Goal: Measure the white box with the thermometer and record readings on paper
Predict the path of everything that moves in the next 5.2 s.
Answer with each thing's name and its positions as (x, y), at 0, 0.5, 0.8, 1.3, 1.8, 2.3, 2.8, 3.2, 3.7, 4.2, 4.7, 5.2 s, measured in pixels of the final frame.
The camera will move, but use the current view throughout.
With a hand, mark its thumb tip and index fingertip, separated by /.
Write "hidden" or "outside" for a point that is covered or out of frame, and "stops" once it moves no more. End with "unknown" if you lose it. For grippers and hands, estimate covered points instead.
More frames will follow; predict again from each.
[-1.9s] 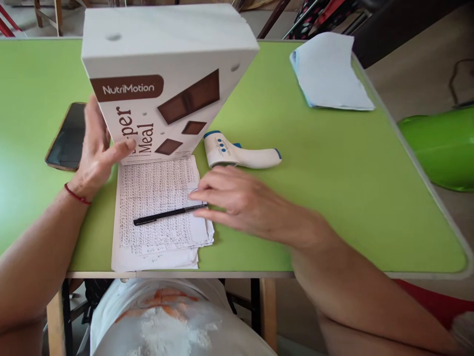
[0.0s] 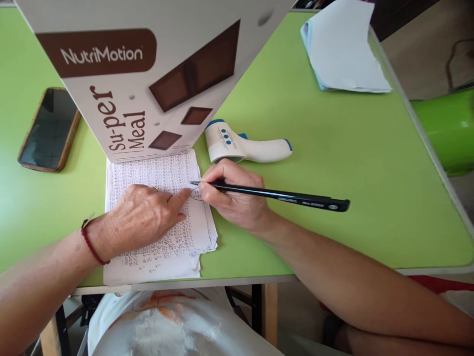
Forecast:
white NutriMotion box: (157, 64) (157, 64) (157, 64) (157, 64) (157, 64) (157, 64) (157, 64) (157, 64) (157, 64) (152, 68) (165, 69) (193, 130)
white and blue infrared thermometer: (244, 147) (244, 147) (244, 147) (244, 147) (244, 147) (244, 147) (244, 147) (244, 147) (244, 147) (237, 146) hidden (278, 203)
black pen: (273, 194) (275, 193) (276, 192) (279, 193) (278, 193) (279, 192) (282, 191) (313, 204) (186, 236) (173, 222) stops
left hand: (181, 211)/(181, 196) (181, 213)/(181, 196) (180, 213)/(181, 196) (179, 212)/(181, 196) (180, 211)/(182, 195) (179, 211)/(181, 196) (179, 213)/(181, 196) (180, 212)/(183, 194) (148, 176)/(143, 138) (140, 139)/(111, 88) (142, 144)/(120, 102) (167, 168)/(146, 138)
right hand: (197, 184)/(209, 193) (199, 183)/(211, 192) (199, 184)/(211, 193) (202, 183)/(212, 191) (203, 184)/(213, 194) (204, 182)/(213, 191) (206, 183)/(214, 191) (218, 179)/(222, 185) (205, 198)/(199, 204) (237, 162)/(228, 138) (312, 194)/(300, 151) (241, 250)/(226, 223)

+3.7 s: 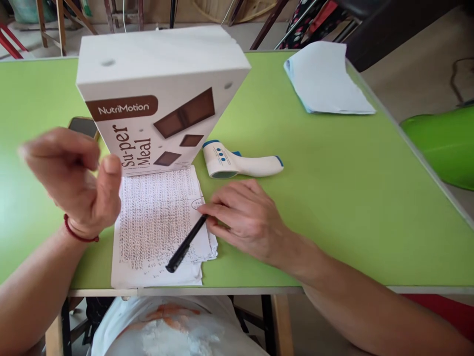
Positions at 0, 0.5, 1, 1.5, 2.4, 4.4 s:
white NutriMotion box: (159, 107) (159, 107) (168, 110) (192, 151) (191, 151) (153, 104)
white and blue infrared thermometer: (238, 164) (233, 163) (385, 147) (250, 207) (247, 201) (235, 164)
black pen: (188, 240) (176, 227) stops
left hand: (156, 187)/(152, 157) (149, 158)/(127, 119) (151, 163)/(134, 130) (171, 181)/(154, 157) (175, 186)/(151, 153) (135, 153)/(83, 97)
right hand: (206, 208)/(201, 214) (235, 177)/(225, 156) (280, 202)/(273, 169) (226, 243)/(218, 226) (212, 237)/(226, 233) (231, 172)/(226, 153)

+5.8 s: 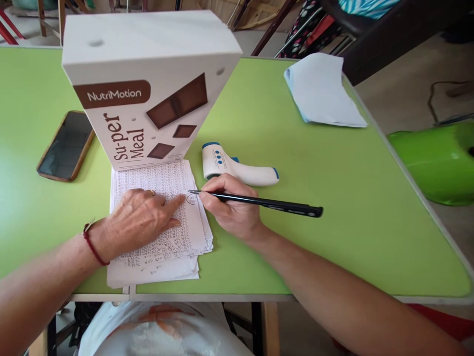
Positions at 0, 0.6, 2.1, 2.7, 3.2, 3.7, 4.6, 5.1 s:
white and blue infrared thermometer: (236, 169) (236, 169) (236, 169) (236, 169) (236, 169) (236, 169) (236, 169) (262, 145)
black pen: (258, 202) (247, 205) (252, 204) (257, 203) (259, 204) (260, 206) (162, 238) (162, 238)
left hand: (175, 221)/(177, 200) (176, 222)/(178, 199) (175, 221)/(177, 200) (175, 220)/(176, 199) (174, 220)/(177, 199) (174, 221)/(177, 199) (134, 153)/(104, 103) (134, 150)/(106, 119)
right hand: (202, 193)/(206, 201) (196, 196)/(202, 202) (199, 194)/(207, 202) (202, 193)/(209, 201) (203, 193)/(211, 201) (205, 193)/(212, 202) (226, 185)/(215, 168) (234, 176)/(244, 151)

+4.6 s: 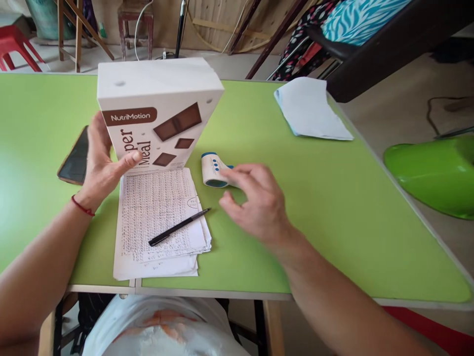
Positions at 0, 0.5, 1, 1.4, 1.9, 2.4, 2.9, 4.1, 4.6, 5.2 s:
white NutriMotion box: (157, 117) (158, 122) (183, 150) (184, 149) (184, 149) (186, 149) (153, 112) (160, 115) stops
white and blue infrared thermometer: (226, 173) (253, 155) (222, 189) (219, 189) (219, 189) (220, 190) (231, 162) (223, 171) stops
black pen: (179, 226) (179, 226) (179, 226) (179, 226) (179, 226) (179, 226) (179, 226) (190, 198) (256, 198) (244, 205)
left hand: (145, 160)/(121, 120) (145, 158)/(121, 133) (163, 177)/(143, 151) (164, 177)/(145, 149) (165, 179)/(148, 151) (165, 189)/(150, 151) (141, 156)/(121, 113) (166, 199)/(168, 197) (182, 219)/(182, 208) (180, 220)/(179, 209)
right hand: (224, 191)/(215, 175) (230, 181)/(239, 160) (207, 225)/(201, 217) (200, 225)/(198, 213) (201, 225)/(199, 215) (199, 230)/(189, 209) (220, 181)/(223, 153) (208, 202)/(208, 203) (204, 200)/(206, 200) (198, 199)/(204, 207)

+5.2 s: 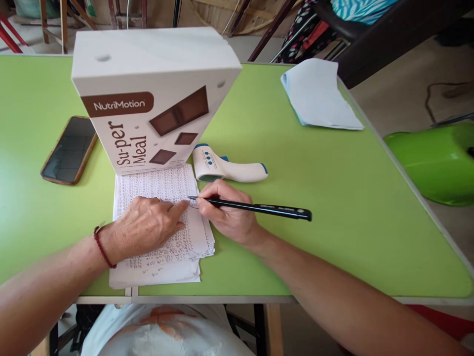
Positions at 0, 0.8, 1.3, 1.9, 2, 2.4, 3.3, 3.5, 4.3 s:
black pen: (252, 207) (254, 206) (254, 206) (256, 205) (256, 205) (261, 203) (258, 202) (269, 208) (180, 227)
left hand: (179, 221)/(178, 209) (179, 222)/(178, 209) (179, 222)/(178, 208) (179, 222)/(179, 208) (179, 221)/(179, 208) (177, 222)/(178, 208) (177, 221)/(178, 208) (177, 222)/(179, 207) (123, 143)/(94, 102)
right hand: (198, 199)/(205, 207) (200, 198)/(207, 207) (201, 199)/(208, 207) (202, 197)/(210, 206) (202, 198)/(210, 207) (204, 197)/(211, 205) (203, 198)/(211, 207) (210, 195)/(216, 203) (204, 215)/(197, 216)

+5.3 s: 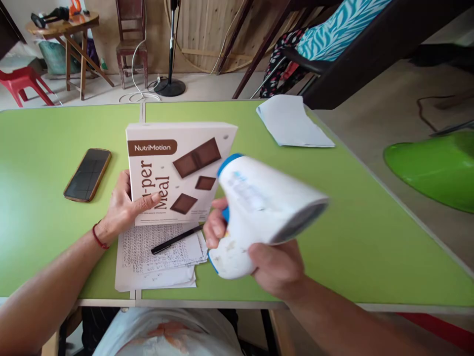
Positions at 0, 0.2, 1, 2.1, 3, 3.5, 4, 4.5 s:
white NutriMotion box: (176, 173) (179, 174) (182, 175) (156, 138) (155, 146) stops
white and blue infrared thermometer: (256, 213) (223, 212) (212, 211) (252, 185) (214, 189) stops
black pen: (178, 238) (178, 238) (178, 238) (178, 238) (178, 238) (207, 192) (225, 215) (220, 219)
left hand: (160, 195)/(145, 175) (162, 197)/(151, 178) (165, 205)/(149, 174) (152, 187)/(134, 158) (139, 177)/(115, 149) (171, 212)/(174, 210) (182, 242)/(180, 223) (181, 242)/(180, 222)
right hand: (252, 249)/(218, 209) (211, 243)/(195, 225) (193, 237)/(208, 240) (215, 215)/(217, 189) (209, 215)/(203, 209) (215, 211)/(217, 213) (200, 216)/(205, 218) (197, 217)/(204, 223)

